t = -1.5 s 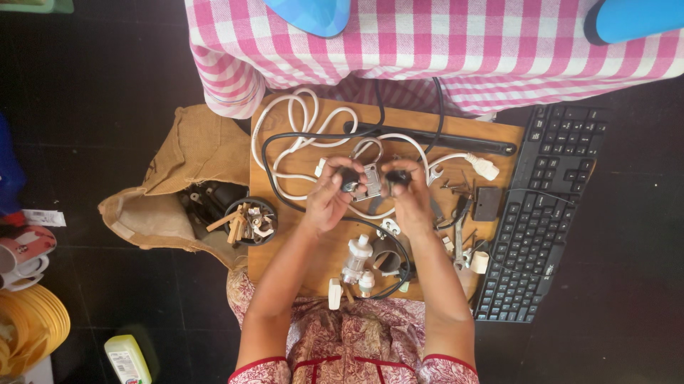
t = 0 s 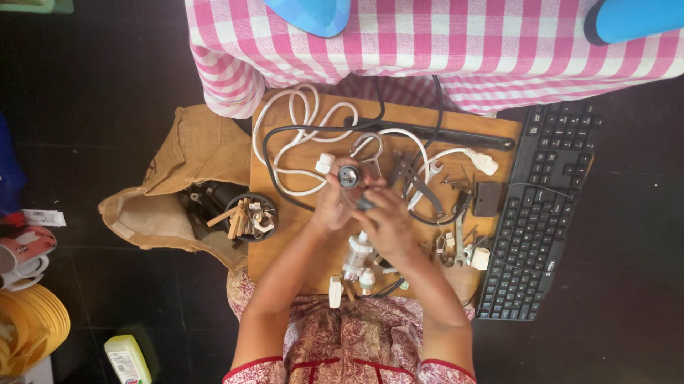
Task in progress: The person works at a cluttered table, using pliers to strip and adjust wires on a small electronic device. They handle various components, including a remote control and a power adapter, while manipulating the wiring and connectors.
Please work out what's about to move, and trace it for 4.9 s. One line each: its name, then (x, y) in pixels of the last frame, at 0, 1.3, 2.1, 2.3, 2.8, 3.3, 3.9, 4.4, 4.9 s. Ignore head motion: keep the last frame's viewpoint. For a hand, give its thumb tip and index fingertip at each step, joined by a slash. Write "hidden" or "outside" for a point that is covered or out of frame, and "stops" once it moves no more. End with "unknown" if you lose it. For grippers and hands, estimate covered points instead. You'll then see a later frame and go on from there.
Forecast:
black round plug with metal end: (349, 176) (349, 187) (349, 184) (350, 187) (344, 180) (342, 180) (349, 189) (363, 202) (363, 195)
black plastic plug cap: (362, 202) (349, 203) (350, 202) (353, 203) (344, 199) (342, 197) (350, 204) (360, 218) (359, 212)
dark metal pliers: (411, 179) (411, 179) (411, 179) (411, 179) (411, 179) (411, 179) (416, 190) (415, 233) (375, 216)
silver open-end wrench: hidden hidden hidden (467, 185) (446, 192) (446, 191) (455, 192) stops
left hand: (328, 178)/(355, 167) (329, 187)/(356, 180) (333, 187)/(356, 176) (337, 196)/(353, 177) (327, 180)/(350, 167) (323, 176)/(349, 169) (330, 188)/(358, 179) (341, 200)/(372, 193) (348, 203)/(367, 184)
right hand: (354, 214)/(369, 205) (435, 189)/(430, 178) (451, 195)/(453, 188) (485, 196)/(486, 189) (461, 186)/(467, 188) (453, 184)/(462, 183) (433, 206)/(439, 203) (455, 228)/(438, 220) (399, 220)/(398, 212)

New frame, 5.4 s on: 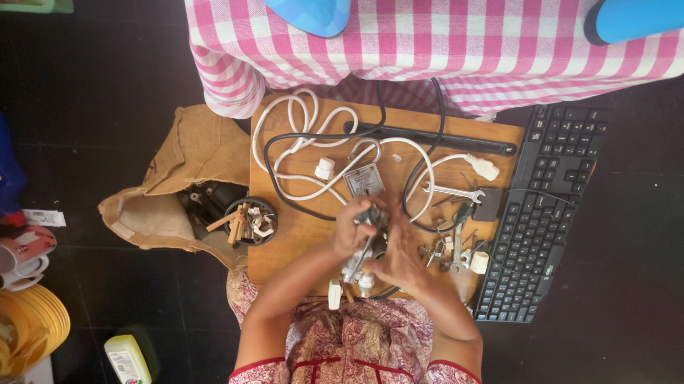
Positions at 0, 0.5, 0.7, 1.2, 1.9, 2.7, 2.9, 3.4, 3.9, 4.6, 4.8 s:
black round plug with metal end: (373, 215) (382, 242) (379, 233) (353, 192) (362, 200) (365, 196) (367, 202) (363, 196) (366, 202) (362, 211) (363, 201)
black plastic plug cap: hidden hidden hidden (348, 211) (349, 220) (356, 218) (358, 222) (349, 216) (351, 217) (344, 219) (345, 219)
dark metal pliers: (370, 241) (381, 268) (386, 252) (409, 211) (395, 213) (394, 209) (395, 215) (395, 211) (396, 214) (392, 226) (393, 223)
left hand: (369, 231)/(368, 200) (396, 253)/(383, 242) (387, 245)/(381, 223) (338, 191)/(360, 179) (350, 190)/(371, 196) (357, 201)/(370, 192) (360, 210)/(371, 190) (357, 205)/(366, 186) (364, 213)/(370, 196) (351, 198)/(368, 201) (353, 203)/(369, 194)
right hand: (361, 265)/(394, 203) (365, 296)/(362, 262) (365, 280)/(367, 253) (401, 218)/(414, 192) (393, 219)/(407, 206) (394, 211)/(409, 198) (396, 221)/(409, 201) (395, 217)/(412, 202) (396, 220)/(409, 200) (386, 230)/(402, 212) (388, 227)/(405, 210)

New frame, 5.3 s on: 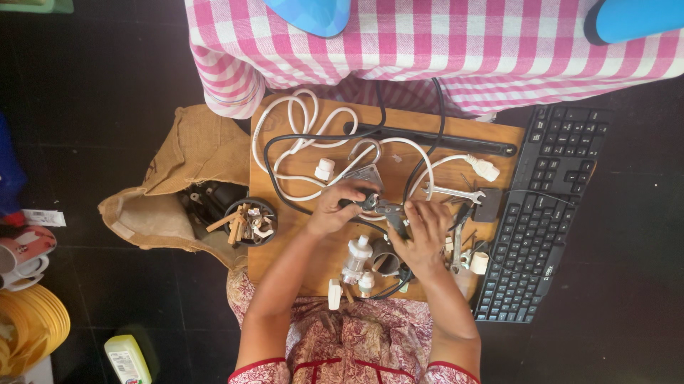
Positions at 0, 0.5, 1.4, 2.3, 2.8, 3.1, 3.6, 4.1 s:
black round plug with metal end: (368, 199) (367, 201) (367, 201) (374, 204) (373, 209) (386, 223) (390, 225) (395, 216)
dark metal pliers: (393, 215) (395, 216) (396, 216) (410, 226) (430, 232) (415, 240) (410, 241) (426, 235)
left hand: (363, 208)/(361, 198) (363, 210)/(368, 191) (364, 214)/(365, 194) (370, 208)/(375, 190) (366, 213)/(378, 199) (386, 221)/(399, 215) (389, 217)/(400, 216) (396, 223)/(403, 205)
right hand: (389, 220)/(409, 204) (393, 225)/(408, 205) (394, 225)/(411, 206) (391, 233)/(405, 207) (410, 235)/(422, 213) (401, 235)/(414, 226) (396, 232)/(404, 228) (410, 228)/(423, 222)

